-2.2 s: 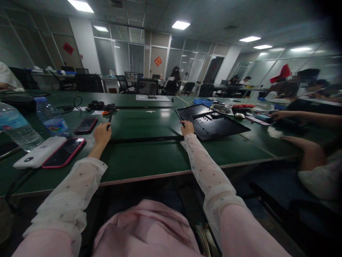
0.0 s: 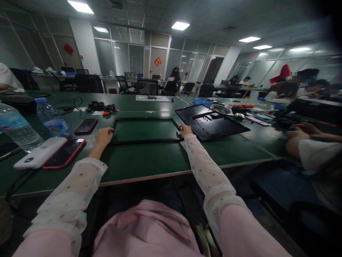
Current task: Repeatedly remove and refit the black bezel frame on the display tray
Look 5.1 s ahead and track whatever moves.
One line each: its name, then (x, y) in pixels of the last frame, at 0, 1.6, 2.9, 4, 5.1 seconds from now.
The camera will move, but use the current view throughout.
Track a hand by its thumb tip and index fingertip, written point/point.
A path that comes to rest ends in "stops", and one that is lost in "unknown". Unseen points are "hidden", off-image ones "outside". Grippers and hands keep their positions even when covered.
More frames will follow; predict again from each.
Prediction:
black rectangular bezel frame: (145, 131) (144, 119) (146, 130) (146, 121) (148, 129)
left hand: (112, 133)/(113, 130) (107, 124)/(110, 122) (112, 133)/(113, 131) (110, 128)/(113, 127) (119, 132)/(120, 131)
right hand: (182, 132)/(178, 128) (182, 126)/(184, 122) (182, 132)/(181, 129) (184, 124)/(185, 121) (183, 130)/(182, 128)

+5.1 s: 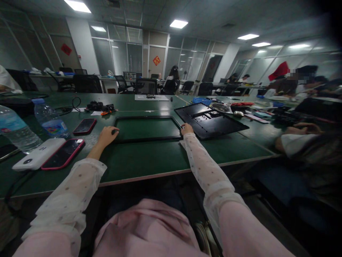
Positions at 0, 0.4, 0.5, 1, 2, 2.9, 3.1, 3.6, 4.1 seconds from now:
black rectangular bezel frame: (147, 128) (148, 128) (149, 127) (149, 126) (150, 111) (145, 92) (143, 90) (141, 87) (144, 91)
black display tray: (208, 120) (208, 120) (208, 120) (208, 120) (208, 120) (208, 120) (209, 120) (202, 117) (157, 118)
left hand: (118, 132)/(119, 131) (126, 136)/(124, 134) (128, 139)/(125, 136) (127, 138)/(124, 136) (122, 128)/(119, 128) (117, 122)/(114, 125) (116, 122)/(114, 125) (114, 122)/(113, 124) (114, 121)/(112, 122)
right hand: (182, 129)/(181, 127) (184, 130)/(183, 126) (185, 130)/(184, 127) (185, 129)/(185, 125) (207, 123)/(216, 118) (211, 130)/(228, 130) (212, 132)/(229, 132) (199, 128)/(212, 126) (179, 124)/(182, 115)

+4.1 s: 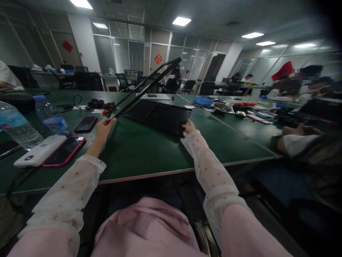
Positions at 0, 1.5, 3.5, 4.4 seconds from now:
black rectangular bezel frame: (145, 89) (147, 121) stops
black display tray: (158, 116) (147, 124) stops
left hand: (115, 119)/(113, 120) (127, 130)/(121, 135) (113, 130)/(108, 125) (113, 129)/(110, 129)
right hand: (181, 123)/(184, 115) (186, 125)/(186, 120) (185, 126)/(185, 121) (185, 128)/(185, 123)

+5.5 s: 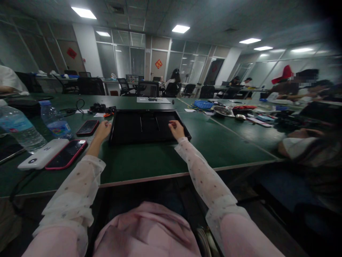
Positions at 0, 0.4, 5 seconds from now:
left hand: (110, 124)/(108, 122) (122, 113)/(123, 112) (113, 127)/(113, 132)
right hand: (169, 125)/(168, 122) (111, 170)/(110, 165) unknown

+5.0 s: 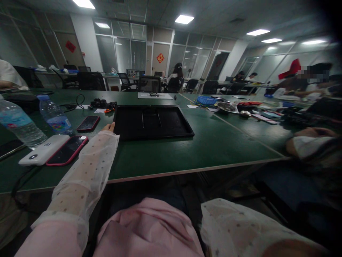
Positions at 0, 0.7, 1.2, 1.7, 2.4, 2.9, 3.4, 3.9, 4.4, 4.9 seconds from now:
left hand: (114, 123)/(114, 128) (116, 125)/(114, 128) (116, 132)/(115, 129) unknown

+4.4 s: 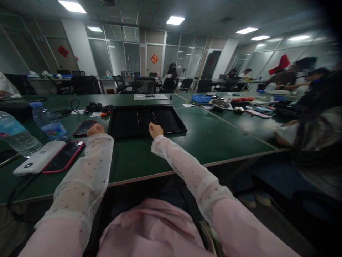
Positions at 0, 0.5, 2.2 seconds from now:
left hand: (101, 128)/(99, 131) (100, 128)/(97, 131) (110, 127)/(108, 124)
right hand: (151, 129)/(149, 131) (153, 128)/(152, 129) (183, 121)/(184, 116)

